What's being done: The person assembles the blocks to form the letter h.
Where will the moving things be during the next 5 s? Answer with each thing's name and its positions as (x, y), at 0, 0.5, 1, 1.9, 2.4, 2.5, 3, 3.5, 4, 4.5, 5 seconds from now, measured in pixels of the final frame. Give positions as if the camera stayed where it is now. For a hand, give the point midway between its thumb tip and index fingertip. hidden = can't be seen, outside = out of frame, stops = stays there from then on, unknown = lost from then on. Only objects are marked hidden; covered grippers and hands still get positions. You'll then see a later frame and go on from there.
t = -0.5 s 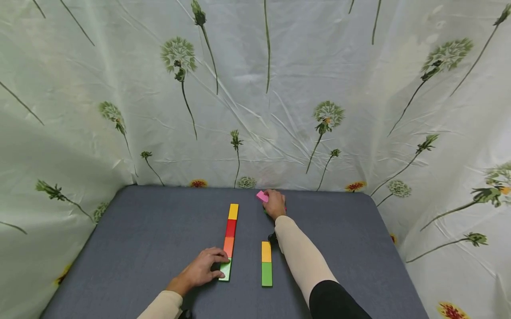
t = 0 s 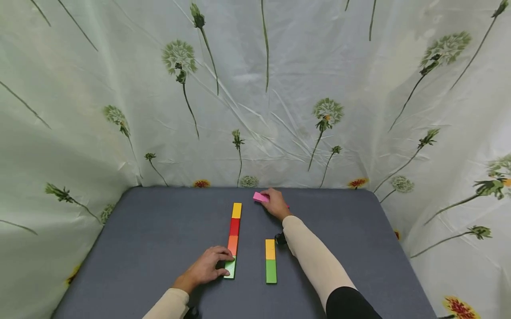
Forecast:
pink rectangular block: (261, 198) (262, 208) (258, 221) (250, 231) stops
right hand: (259, 198) (259, 211) (255, 223) (248, 234) (247, 233) (246, 233) (245, 232) (244, 232) (243, 231) (267, 210) (267, 213)

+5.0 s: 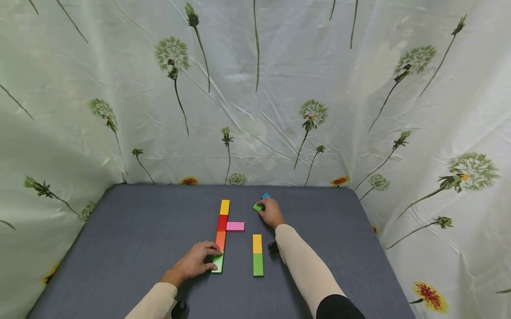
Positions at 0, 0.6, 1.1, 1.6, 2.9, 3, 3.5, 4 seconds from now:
green square block: (258, 207) (256, 213) (252, 221) (250, 226) stops
right hand: (255, 210) (255, 214) (250, 223) (248, 228) (247, 229) (247, 229) (247, 228) (267, 209)

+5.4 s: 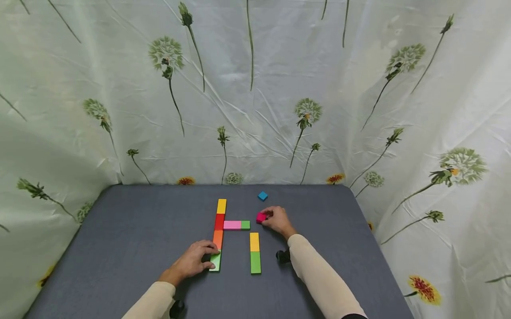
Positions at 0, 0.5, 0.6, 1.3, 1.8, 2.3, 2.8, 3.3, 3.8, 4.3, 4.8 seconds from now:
blue square block: (263, 196) (263, 196) (263, 196) (263, 196) (263, 196) (263, 196) (263, 196) (262, 199) (264, 207) (266, 219) (266, 223)
right hand: (260, 219) (255, 226) (254, 227) (252, 228) (252, 228) (252, 227) (260, 206) (258, 201) (260, 209) (262, 221) (261, 226)

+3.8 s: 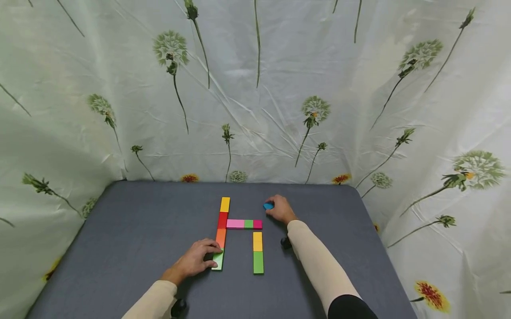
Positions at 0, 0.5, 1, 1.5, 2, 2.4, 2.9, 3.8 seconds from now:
blue square block: (268, 206) (270, 219) stops
right hand: (264, 208) (266, 220) (265, 226) (264, 226) (264, 225) (264, 226) (251, 261) (260, 258)

